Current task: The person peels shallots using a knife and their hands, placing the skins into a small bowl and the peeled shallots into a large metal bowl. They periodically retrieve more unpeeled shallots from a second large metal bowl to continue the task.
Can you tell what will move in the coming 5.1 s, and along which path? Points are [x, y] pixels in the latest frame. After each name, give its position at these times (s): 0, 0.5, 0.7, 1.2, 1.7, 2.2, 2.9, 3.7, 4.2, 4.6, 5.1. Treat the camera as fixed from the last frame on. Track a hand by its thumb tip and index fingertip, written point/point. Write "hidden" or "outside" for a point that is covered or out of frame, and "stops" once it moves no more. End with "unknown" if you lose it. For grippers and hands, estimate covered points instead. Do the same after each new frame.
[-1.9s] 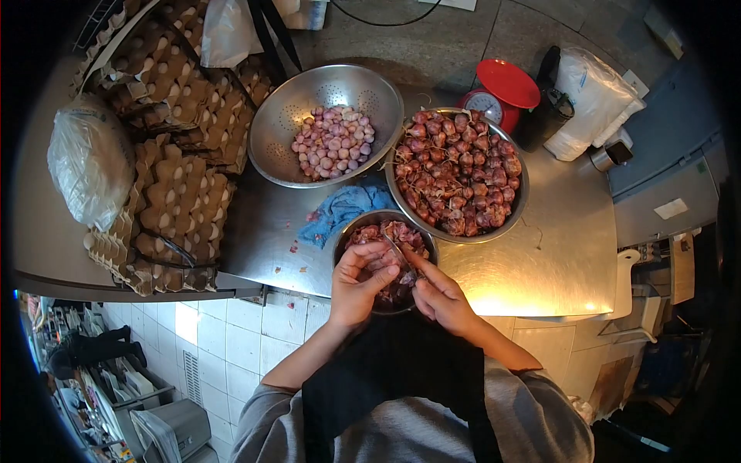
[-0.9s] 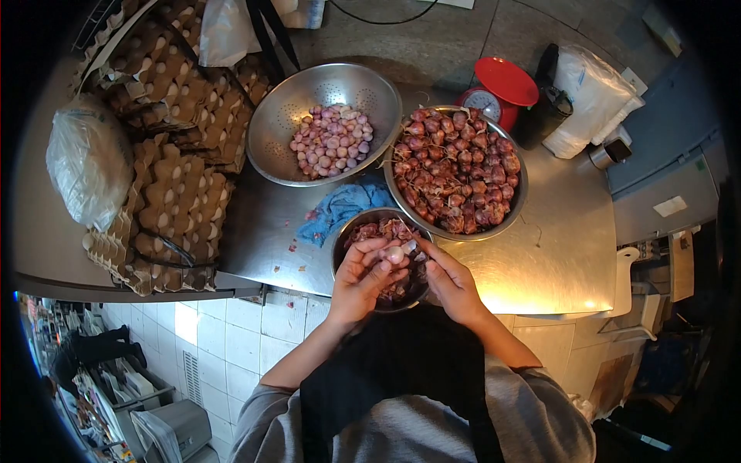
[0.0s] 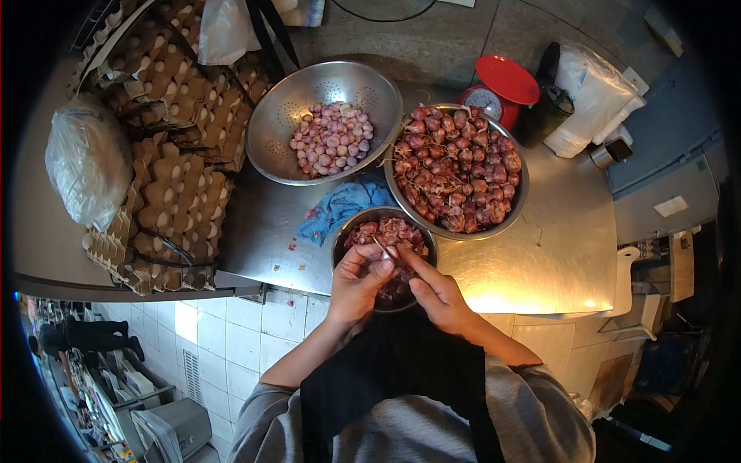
small paring knife: [390, 255] [410, 247] [415, 235] [392, 251] [414, 236] [404, 248] [411, 246] [394, 264] [394, 271] [403, 276] [422, 245]
small shallot: [384, 260] [393, 256] [394, 254] [389, 258] [388, 254] [390, 256] [384, 256] [329, 166] hidden hidden hidden
red shallot: hidden hidden hidden hidden hidden hidden hidden hidden hidden [483, 131] [400, 201]
left hand: [385, 264]/[382, 249] [387, 266]/[389, 247] [386, 263]/[391, 241] [388, 263]/[385, 248] [383, 259]/[389, 241] [388, 263]/[382, 239] [375, 255]/[389, 250] [336, 175]/[328, 156] [460, 149]/[466, 142] [480, 156]/[490, 149] [396, 206]/[397, 185]
right hand: [412, 284]/[404, 250] [424, 265]/[415, 243] [429, 262]/[421, 237] [415, 280]/[408, 251] [427, 262]/[422, 234] [420, 273]/[410, 249] [424, 266]/[421, 236] [414, 284]/[405, 258] [411, 292]/[405, 274] [417, 294]/[412, 273] [428, 267]/[418, 244]

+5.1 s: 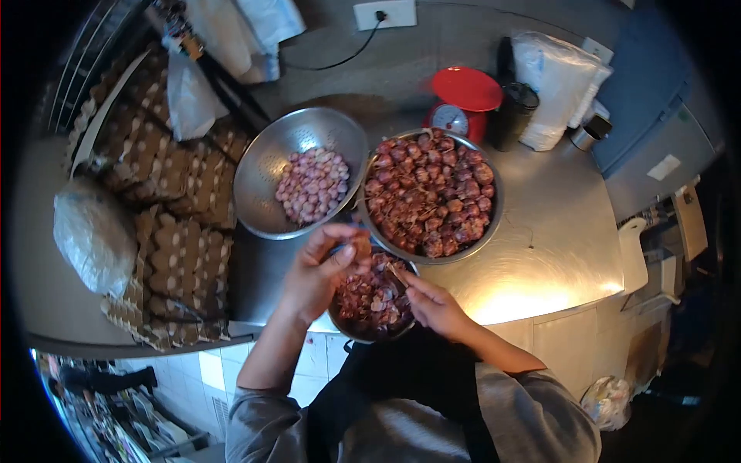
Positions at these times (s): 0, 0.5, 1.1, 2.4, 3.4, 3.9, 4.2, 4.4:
small paring knife: [401, 277] [367, 308] [364, 290] [364, 290] [389, 279] [372, 292] [373, 305] [377, 307]
red shallot: [359, 247] [354, 299] [369, 302] [357, 299] [359, 290] [355, 296] stops
left hand: [355, 252]/[354, 233] [347, 304]/[346, 288] [364, 304]/[363, 290] [357, 303]/[352, 292] [347, 291]/[355, 277] [359, 305]/[348, 286] [355, 302]/[348, 288] [353, 301]/[347, 288]
right hand: [408, 296]/[398, 275] [392, 328]/[380, 299] [384, 308]/[379, 288] [386, 315]/[375, 287] [405, 297]/[390, 279] [398, 318]/[386, 295] [396, 324]/[384, 297] [401, 325]/[390, 299]

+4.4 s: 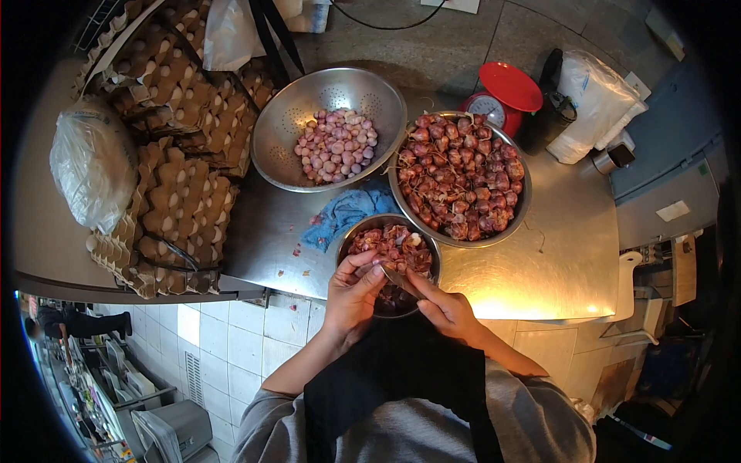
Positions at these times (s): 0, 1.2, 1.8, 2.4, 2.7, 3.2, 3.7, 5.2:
small paring knife: [399, 280] [391, 272] [406, 253] [392, 274] [392, 272] [393, 270] [393, 266] [395, 275]
left hand: [376, 269]/[372, 254] [386, 276]/[387, 259] [390, 280]/[391, 262] [387, 280]/[385, 264] [388, 280]/[385, 264] [388, 280]/[384, 266] [388, 280]/[385, 265] [395, 281]/[373, 243]
right hand: [420, 303]/[415, 273] [415, 293]/[405, 261] [425, 283]/[414, 257] [416, 296]/[406, 263] stops

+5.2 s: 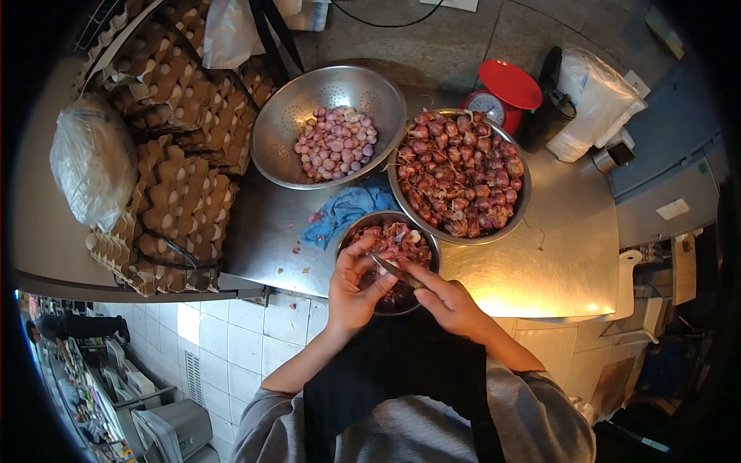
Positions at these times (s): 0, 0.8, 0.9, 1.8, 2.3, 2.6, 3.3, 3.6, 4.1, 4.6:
small paring knife: [395, 271] [409, 253] [409, 253] [396, 270] [402, 257] [393, 269] [397, 262] [402, 253] stops
left hand: [395, 278]/[372, 239] [379, 265]/[382, 245] [378, 263]/[386, 246] [386, 269]/[387, 252] [387, 273]/[386, 255] [389, 276]/[382, 259] [393, 275]/[386, 257] stops
right hand: [418, 292]/[408, 264] [424, 276]/[417, 251] [424, 277]/[417, 250] [416, 290]/[410, 258] [421, 288]/[415, 253] [415, 294]/[408, 260] [420, 290]/[410, 259] [423, 281]/[414, 259] stops

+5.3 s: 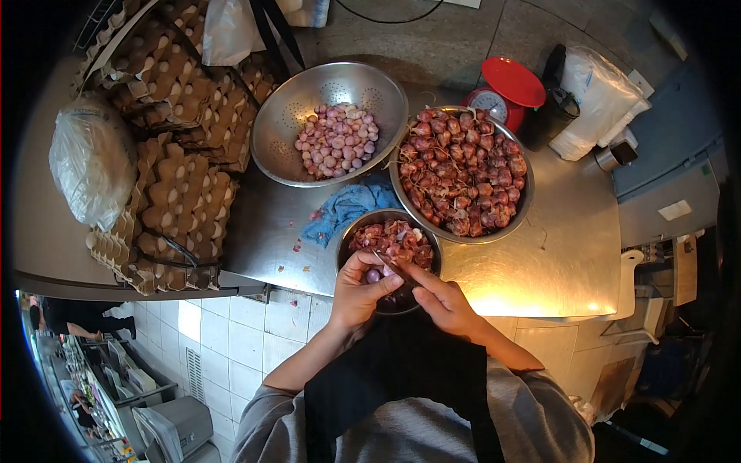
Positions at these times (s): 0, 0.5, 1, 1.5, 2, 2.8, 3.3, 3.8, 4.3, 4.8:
small paring knife: [395, 269] [420, 246] [398, 268] [411, 252] [420, 252] [403, 255] [401, 251] [415, 248] [416, 251] [454, 262]
red shallot: [386, 271] [394, 265] [395, 265] [397, 265] [399, 263] [394, 264] [394, 270] [353, 231] hidden hidden
left hand: [398, 279]/[385, 263] [391, 269]/[389, 245] [391, 269]/[388, 260] [390, 269]/[387, 260] [394, 270]/[391, 245] [396, 275]/[376, 241] [390, 272]/[394, 253] [354, 226]/[373, 208] [389, 119]/[395, 104] [475, 154]/[473, 137]
right hand: [416, 293]/[404, 265] [432, 269]/[423, 246] [418, 290]/[412, 254] [427, 280]/[420, 250] [429, 279]/[422, 247] [424, 282]/[416, 255] [425, 282]/[415, 251] [434, 276]/[424, 256] [435, 282]/[423, 262] [469, 286]/[454, 269]

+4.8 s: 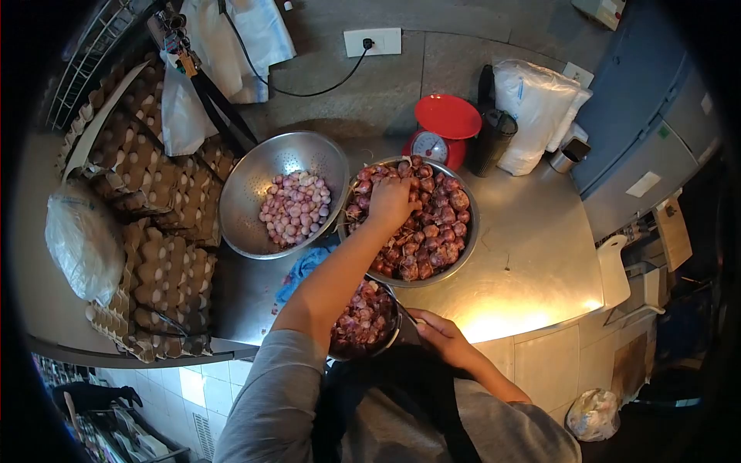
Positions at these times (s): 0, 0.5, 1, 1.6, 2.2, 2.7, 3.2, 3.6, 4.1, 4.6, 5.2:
small paring knife: [402, 307] [382, 281] [352, 330] [339, 310] [359, 293] [352, 297] [361, 301] [350, 308] [346, 312] [370, 295] [349, 303]
red shallot: [404, 172] [357, 268] [333, 318] [349, 323] [359, 309] [350, 317] [340, 313] stops
left hand: [414, 200]/[410, 185] [357, 278]/[356, 258] [330, 325]/[324, 311] [352, 334]/[341, 323] [341, 322]/[336, 311] [352, 322]/[348, 301] [331, 318]/[333, 303] [337, 319]/[325, 302] [346, 322]/[326, 306] stops
right hand: [417, 326]/[404, 312] [403, 313]/[398, 278] [375, 347]/[364, 319] [364, 332]/[357, 316] [373, 315]/[371, 310] [374, 315]/[365, 313] [374, 320]/[363, 294] [369, 332]/[355, 306] [367, 332]/[358, 307] [381, 312]/[369, 296] [371, 328]/[360, 308]

